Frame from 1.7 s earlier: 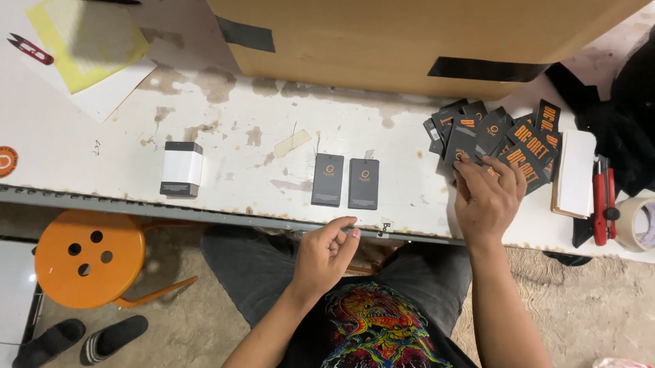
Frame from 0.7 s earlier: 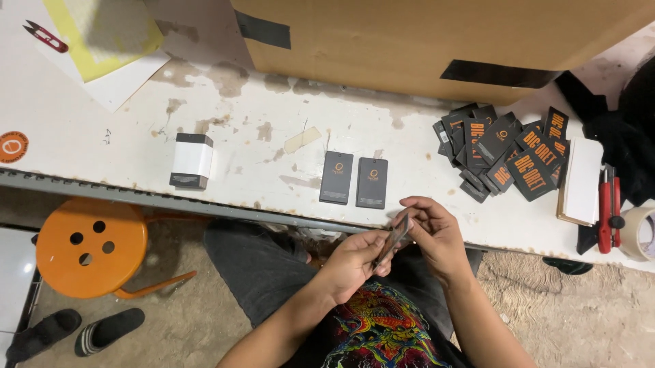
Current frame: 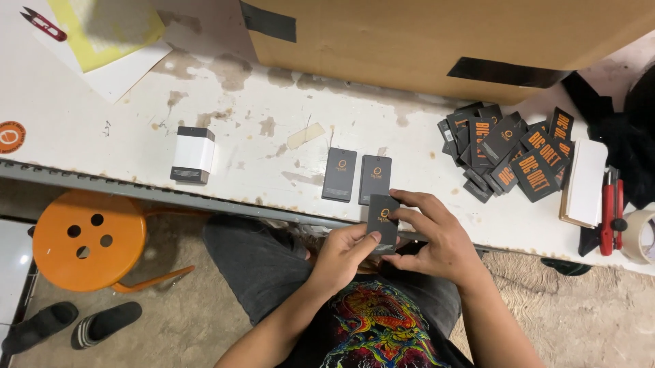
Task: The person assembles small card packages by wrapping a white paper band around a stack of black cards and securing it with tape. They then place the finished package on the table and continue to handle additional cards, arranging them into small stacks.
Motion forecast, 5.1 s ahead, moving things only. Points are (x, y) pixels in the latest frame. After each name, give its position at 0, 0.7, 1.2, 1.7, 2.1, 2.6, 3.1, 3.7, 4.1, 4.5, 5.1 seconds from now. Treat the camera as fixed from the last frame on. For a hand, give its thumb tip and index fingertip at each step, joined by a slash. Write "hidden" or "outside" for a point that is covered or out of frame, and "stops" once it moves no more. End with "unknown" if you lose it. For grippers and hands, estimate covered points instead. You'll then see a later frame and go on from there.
black card with orange print: (383, 222) (376, 179) (375, 177) (377, 177) (377, 177) (377, 177) (377, 177) hidden hidden hidden hidden
black card with orange print: (503, 139) (503, 139) (503, 139) (503, 139) (476, 153) (395, 213) (398, 203) (377, 179) stops
black card with orange print: (480, 138) (480, 138) (480, 138) (480, 138) (480, 138) (480, 138) (480, 138) (480, 138) (481, 145) (433, 186) (390, 214)
left hand: (378, 235)/(391, 227) (356, 206)/(356, 193) (360, 209)/(361, 200) (360, 212)/(359, 193) (359, 212)/(359, 194) (378, 225)/(392, 223) (366, 227)/(374, 214) (358, 209)/(355, 197) (339, 188)/(339, 180) (380, 213)/(384, 199) (379, 224)/(383, 217)
right hand: (381, 252)/(389, 214) (376, 212)/(384, 172) (378, 207)/(384, 172) (441, 169)/(462, 146) (473, 174)/(472, 173) (381, 244)/(385, 241) (387, 231)/(402, 196) (375, 216)/(383, 157) (462, 171)/(479, 151) (450, 202)/(460, 195) (384, 244)/(398, 225)

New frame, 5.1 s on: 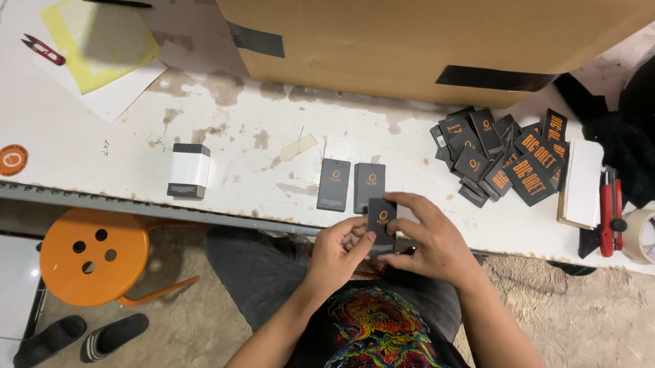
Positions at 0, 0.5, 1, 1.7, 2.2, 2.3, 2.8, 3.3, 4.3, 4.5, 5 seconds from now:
black card with orange print: (382, 224) (369, 189) (369, 188) (369, 188) (369, 188) (369, 188) (369, 188) (369, 188) hidden hidden hidden
black card with orange print: (472, 164) (472, 164) (472, 164) (440, 166) (435, 180) (409, 200) (374, 235) (380, 237) (368, 191) (369, 195) (376, 212)
stack of black cards: (369, 186) (369, 186) (369, 186) (369, 186) (369, 186) (369, 186) (369, 186) (369, 186) (369, 186) (369, 194) (376, 210)
left hand: (372, 234)/(376, 226) (351, 220)/(347, 209) (352, 221)/(348, 210) (352, 220)/(351, 213) (352, 221)/(355, 218) (364, 230)/(371, 223) (368, 233)/(384, 243) (371, 246)/(381, 249) (346, 219)/(354, 212) (350, 222)/(359, 218) (353, 246)/(364, 251)
right hand: (378, 254)/(391, 234) (372, 220)/(376, 191) (372, 213)/(386, 171) (447, 176)/(449, 162) (440, 177)/(450, 163) (410, 197)/(421, 178) (400, 235)/(398, 202) (376, 251)/(389, 208) (373, 223)/(370, 161) (369, 228)/(368, 168) (374, 241)/(375, 190)

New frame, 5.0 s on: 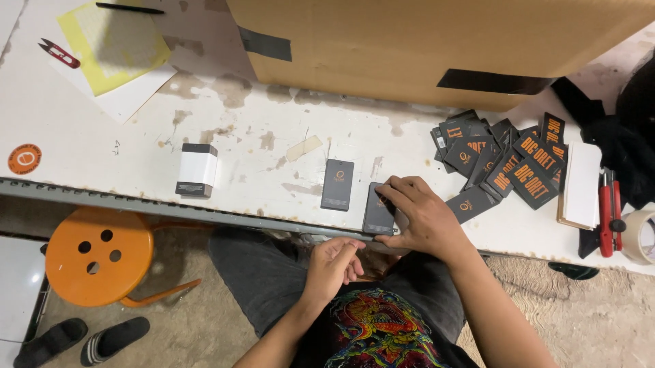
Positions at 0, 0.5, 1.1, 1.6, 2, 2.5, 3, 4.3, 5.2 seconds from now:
black card with orange print: (380, 209) (367, 255) (313, 269) (315, 266) hidden hidden hidden hidden hidden
stack of black cards: (380, 209) (367, 255) (313, 269) (314, 266) (347, 267) (398, 260) (407, 238) (372, 242) (370, 239)
stack of black cards: (337, 185) (337, 185) (336, 186) (353, 228) (358, 273) (396, 264) (406, 243) (418, 238) (421, 242)
left hand: (357, 243)/(368, 249) (366, 260)/(360, 263) (327, 254)/(333, 253) (317, 244)/(331, 251) (349, 256)/(372, 276) (413, 266)/(413, 244) (411, 240)/(420, 239) (381, 248)/(380, 231) (372, 238)/(376, 227)
right hand: (378, 238)/(379, 188) (362, 282)/(367, 235) (326, 236)/(327, 161) (351, 255)/(334, 221) (348, 300)/(349, 239) (375, 290)/(413, 215) (381, 266)/(432, 200) (410, 238)/(407, 228) (415, 237)/(415, 225)

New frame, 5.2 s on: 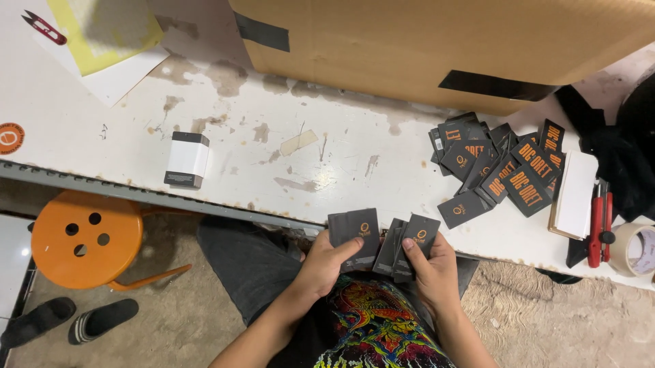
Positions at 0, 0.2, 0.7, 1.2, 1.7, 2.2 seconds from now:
left hand: (363, 240)/(368, 228) (378, 250)/(382, 238) (378, 246)/(382, 236) (374, 244)/(377, 235) (367, 238)/(378, 235) (361, 236)/(378, 233)
right hand: (406, 241)/(407, 228) (398, 243)/(394, 235) (408, 240)/(404, 232) (407, 239)/(400, 223) (410, 240)/(402, 222) (422, 239)/(414, 231)

